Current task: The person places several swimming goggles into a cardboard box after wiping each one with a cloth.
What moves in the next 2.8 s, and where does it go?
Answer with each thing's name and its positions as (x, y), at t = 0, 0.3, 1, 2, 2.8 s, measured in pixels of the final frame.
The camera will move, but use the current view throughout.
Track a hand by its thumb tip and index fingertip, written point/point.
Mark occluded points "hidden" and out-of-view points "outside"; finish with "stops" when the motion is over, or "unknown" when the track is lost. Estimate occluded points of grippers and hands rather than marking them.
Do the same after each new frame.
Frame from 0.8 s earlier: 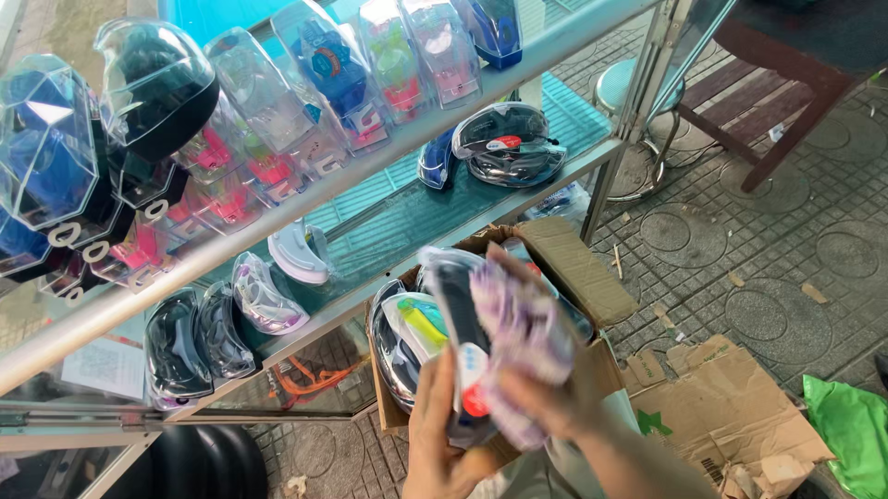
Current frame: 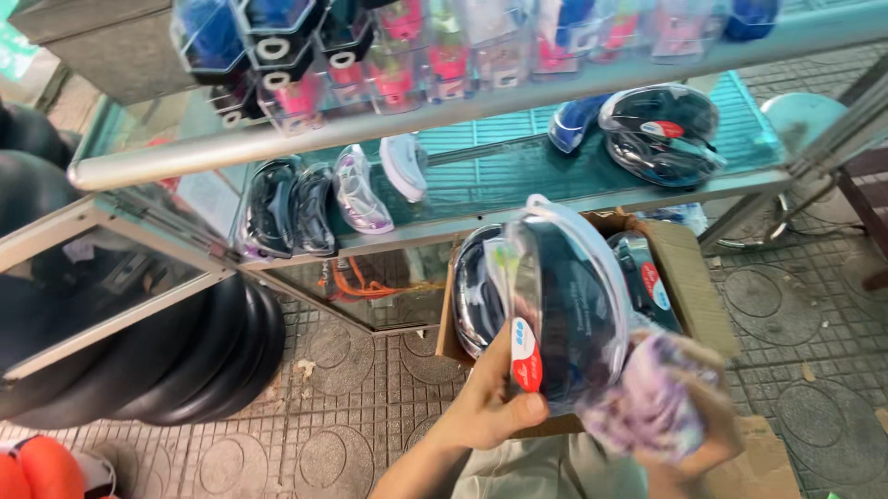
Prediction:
black goggles in clear case with red sticker: (562, 308) (380, 230) (336, 178) (362, 158) (362, 158)
purple and white striped cloth: (649, 398) (693, 359) (619, 352) (643, 332) (641, 325)
left hand: (536, 405)/(526, 309) (386, 261)/(374, 238) (351, 186)/(322, 181) (535, 164)/(533, 156) (566, 140)/(544, 128)
right hand: (615, 392)/(664, 370) (682, 349)/(718, 318) (597, 352)/(623, 312) (614, 339)/(651, 293) (609, 342)/(651, 291)

